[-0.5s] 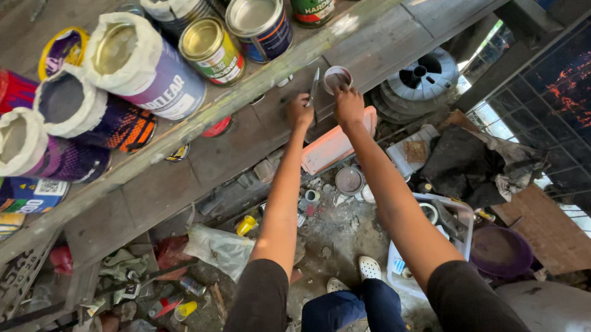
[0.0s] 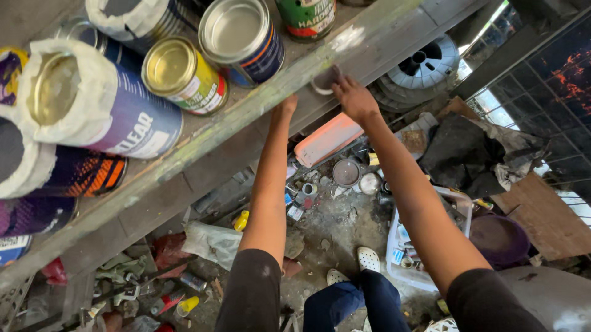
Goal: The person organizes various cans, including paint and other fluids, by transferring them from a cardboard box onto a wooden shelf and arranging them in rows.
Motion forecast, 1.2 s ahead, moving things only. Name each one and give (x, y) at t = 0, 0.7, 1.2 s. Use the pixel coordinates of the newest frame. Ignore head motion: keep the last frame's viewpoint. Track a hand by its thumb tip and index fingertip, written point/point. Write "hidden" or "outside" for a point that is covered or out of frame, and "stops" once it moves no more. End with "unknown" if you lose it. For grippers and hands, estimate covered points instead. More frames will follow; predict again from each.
small round cup with purple interior: (325, 80) (309, 103) (289, 132)
left hand: (293, 85)/(287, 71) (287, 128)/(281, 125) outside
right hand: (344, 98)/(335, 85) (339, 132)/(338, 110) (253, 316)/(229, 295)

